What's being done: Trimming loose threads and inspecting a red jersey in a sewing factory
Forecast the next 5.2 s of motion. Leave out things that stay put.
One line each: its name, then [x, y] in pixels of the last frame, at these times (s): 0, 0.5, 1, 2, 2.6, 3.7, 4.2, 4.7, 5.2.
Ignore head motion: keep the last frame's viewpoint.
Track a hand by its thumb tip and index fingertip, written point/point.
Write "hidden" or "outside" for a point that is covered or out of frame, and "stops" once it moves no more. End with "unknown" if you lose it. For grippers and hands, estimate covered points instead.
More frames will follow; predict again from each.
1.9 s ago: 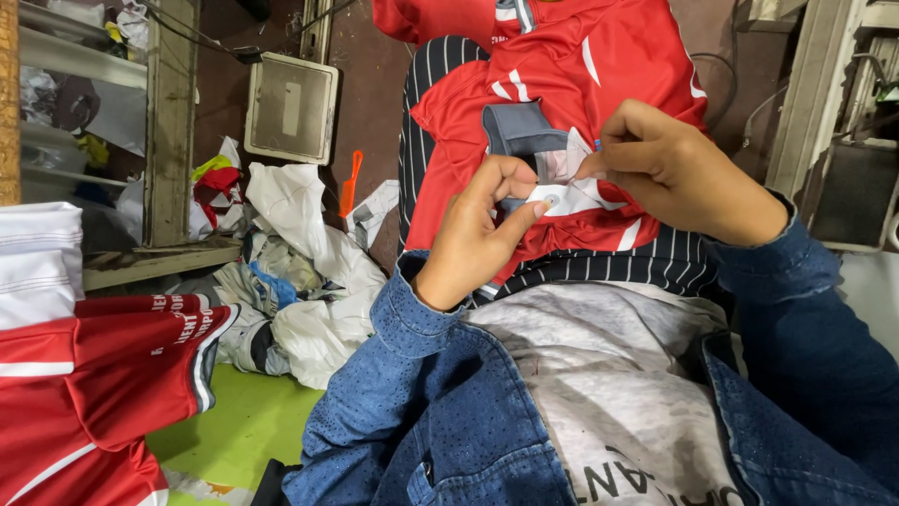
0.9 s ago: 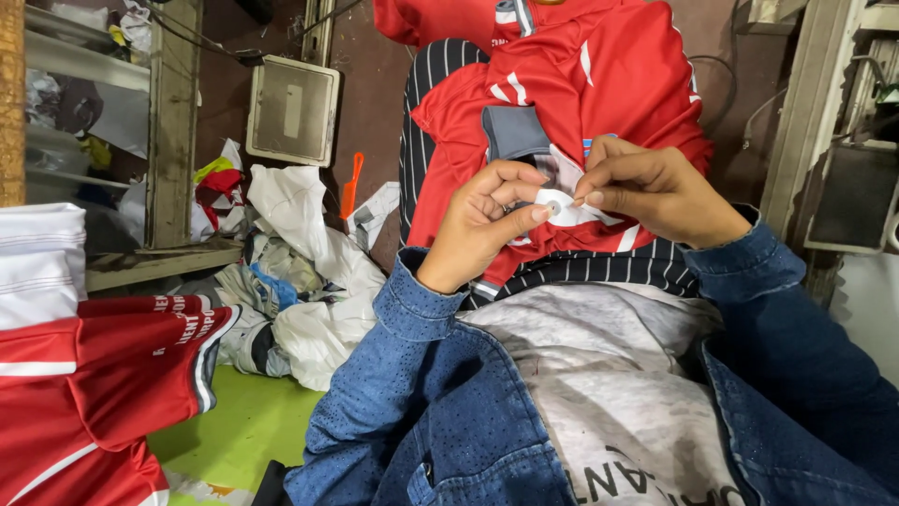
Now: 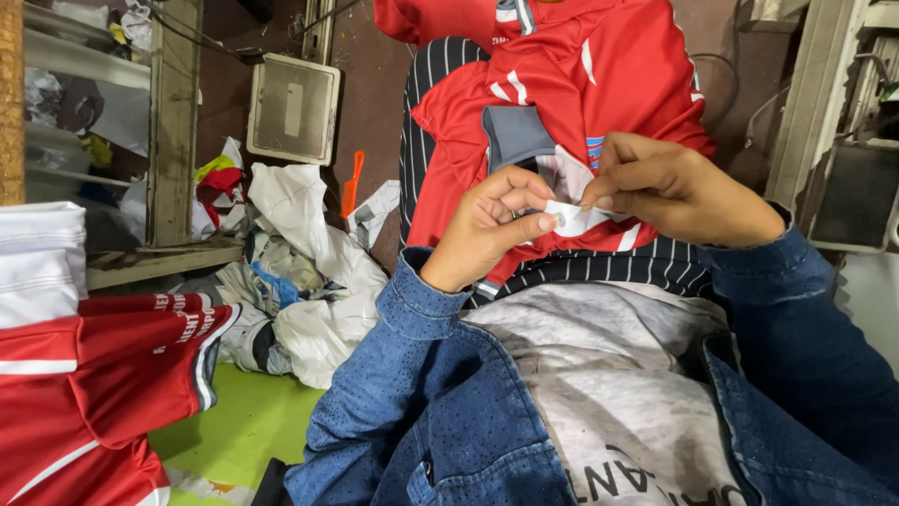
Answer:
sewing needle with red thread: [577, 209] [575, 201] [576, 204] [579, 205] [577, 224] hidden hidden hidden [563, 185]
left hand: [553, 224]/[546, 199] [554, 218]/[567, 200] [559, 224]/[566, 203] [561, 227]/[570, 206] [563, 239]/[574, 221] [545, 202]/[549, 183] [499, 173]/[498, 152] [525, 189]/[517, 150] [525, 195]/[517, 172]
right hand: [602, 207]/[575, 201] [599, 198]/[577, 195] [602, 202]/[579, 199] [606, 201]/[581, 196] [603, 218]/[575, 217] [619, 274]/[615, 263] unknown

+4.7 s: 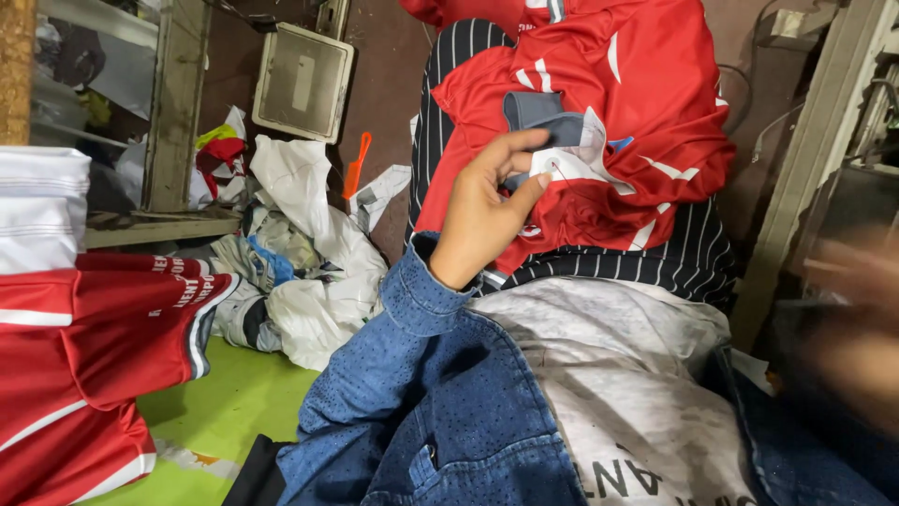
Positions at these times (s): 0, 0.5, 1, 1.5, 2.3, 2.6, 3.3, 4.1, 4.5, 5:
sewing needle with red thread: hidden [587, 176] [570, 182] [604, 158] hidden hidden hidden [569, 173] [583, 190] [588, 198]
left hand: [547, 177]/[544, 136] [547, 182]/[541, 159] [541, 186]/[543, 165] [541, 191]/[571, 185] [547, 193]/[550, 163] [544, 200]/[538, 165] [538, 199]/[525, 167] [541, 197]/[528, 164] [549, 212]/[545, 177] [554, 211]/[547, 182]
right hand: [774, 248]/[751, 244] [636, 188]/[607, 171] [602, 200]/[588, 196] [600, 173]/[604, 155] [756, 24]/[783, 14] [895, 35]/[882, 51] [847, 46]/[829, 57] [599, 166]/[579, 167] [610, 184]/[584, 189] [617, 189]/[591, 192]

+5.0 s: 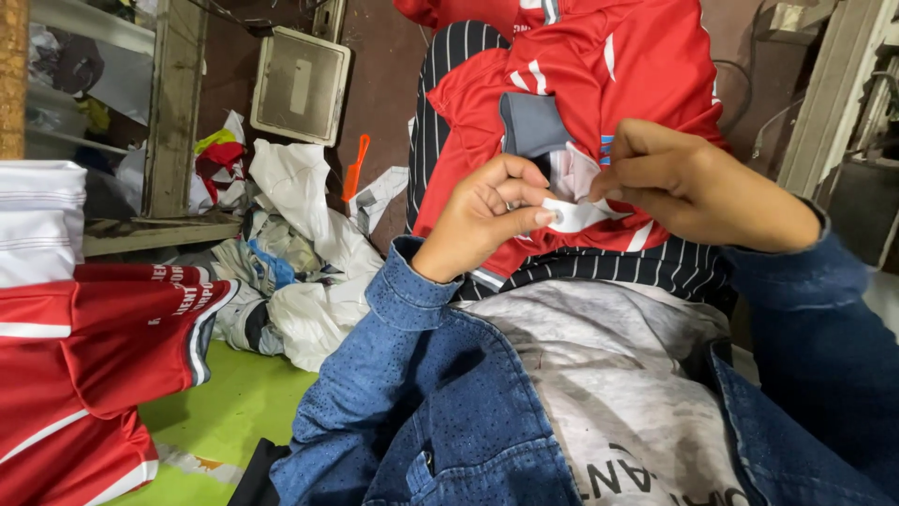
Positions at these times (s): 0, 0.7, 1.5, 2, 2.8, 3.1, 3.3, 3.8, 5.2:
sewing needle with red thread: [582, 201] [576, 199] [590, 163] [585, 172] [582, 184] [580, 198] [567, 209] [568, 176] hidden
left hand: [548, 215]/[541, 186] [549, 212]/[543, 194] [548, 204]/[550, 187] [546, 205]/[547, 186] [550, 210]/[553, 192] [551, 223]/[553, 205] [558, 229]/[561, 208] [563, 202]/[562, 176] [538, 183]/[513, 151]
right hand: [611, 192]/[585, 195] [611, 204]/[583, 194] [610, 165]/[600, 158] [611, 169]/[591, 166] [611, 181]/[589, 179] [608, 194]/[583, 195] [592, 209]/[571, 212] [575, 178]/[578, 169] [738, 224]/[757, 242]

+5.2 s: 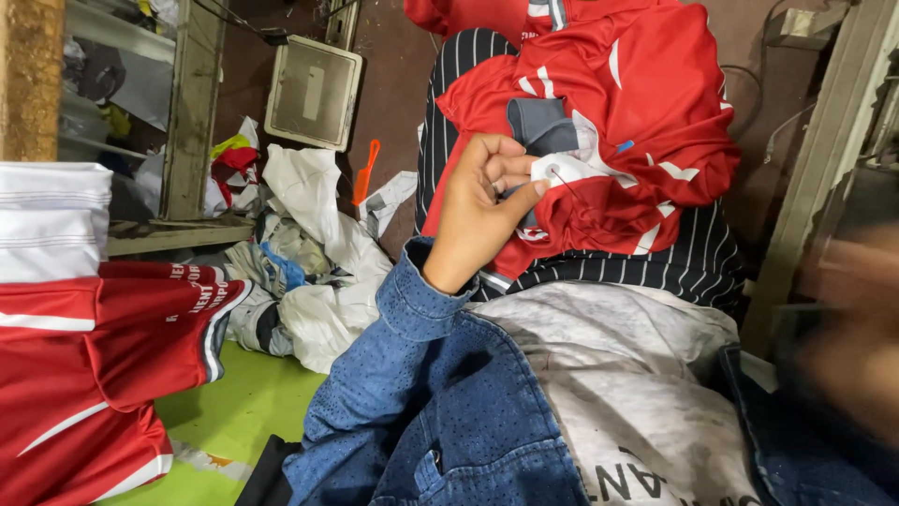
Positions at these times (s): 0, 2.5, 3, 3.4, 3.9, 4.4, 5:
left hand: [544, 185]/[520, 154] [533, 214]/[521, 174] [547, 235]/[554, 190] [575, 217]/[584, 236] [566, 182]/[562, 174] [567, 191]/[547, 201] [569, 195]/[563, 195]
right hand: [743, 226]/[762, 243] [881, 138]/[880, 130] [591, 205]/[605, 188] [623, 178]/[617, 191] [604, 195]/[629, 193] [665, 197]/[633, 185] [650, 205]/[624, 189]

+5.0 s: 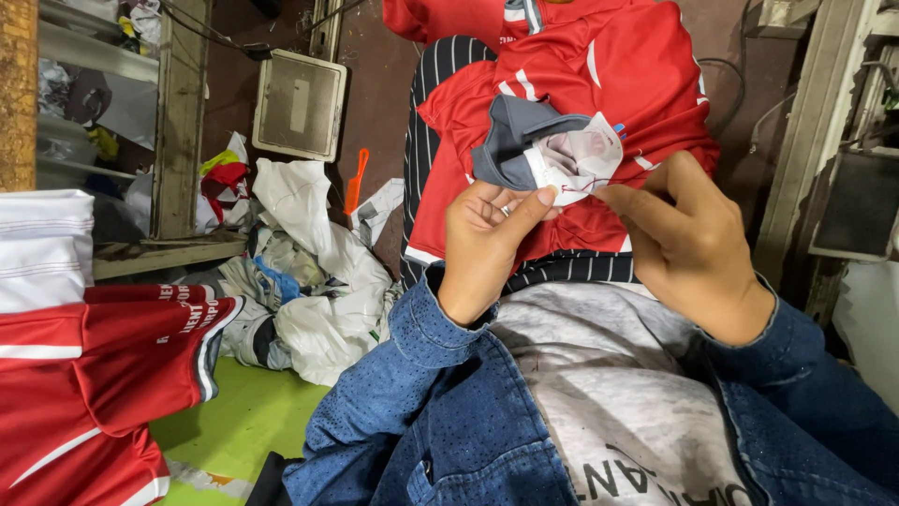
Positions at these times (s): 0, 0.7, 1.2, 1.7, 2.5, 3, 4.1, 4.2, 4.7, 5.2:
left hand: [549, 193]/[545, 194] [556, 201]/[556, 202] [556, 200]/[552, 200] [559, 202]/[554, 199] [566, 213]/[573, 209] [560, 201]/[553, 200] [558, 201]/[554, 188] [569, 205]/[560, 189] [581, 211]/[548, 223] [512, 165]/[492, 152]
right hand: [631, 199]/[604, 184] [595, 206]/[587, 198] [633, 195]/[599, 186] [626, 201]/[601, 191] [605, 215]/[590, 206] [603, 204]/[610, 198] [601, 190]/[601, 202] [599, 191]/[601, 201] [596, 206]/[582, 186] [842, 73]/[849, 43]

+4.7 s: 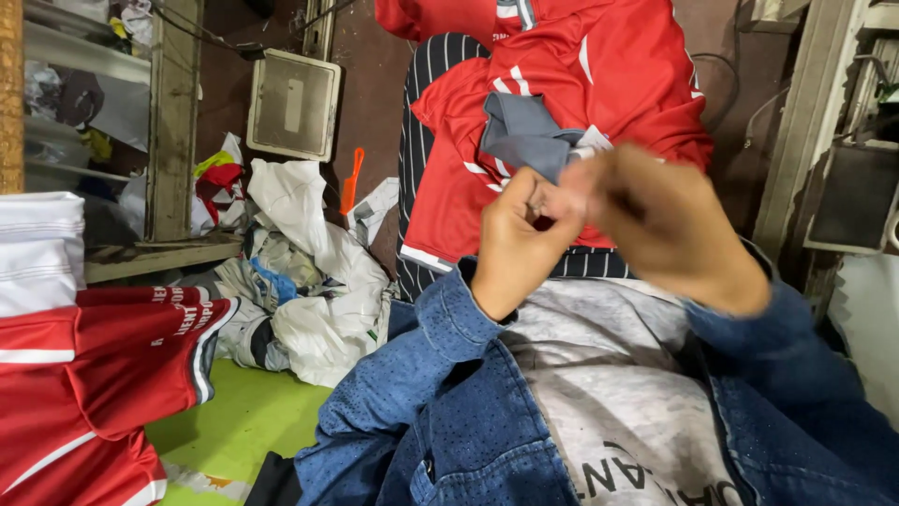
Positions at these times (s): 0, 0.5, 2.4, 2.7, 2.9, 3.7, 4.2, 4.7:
sewing needle with red thread: hidden hidden hidden hidden [642, 169] [594, 177] [587, 185] [607, 174]
left hand: [577, 206]/[545, 219] [508, 161]/[488, 148] [480, 137]/[457, 122] [525, 150]/[510, 135] [542, 167]/[524, 162] [551, 177]/[530, 175] [560, 187]/[539, 175] [566, 187]/[550, 157]
right hand: [592, 200]/[578, 181] [838, 66]/[845, 36] unknown

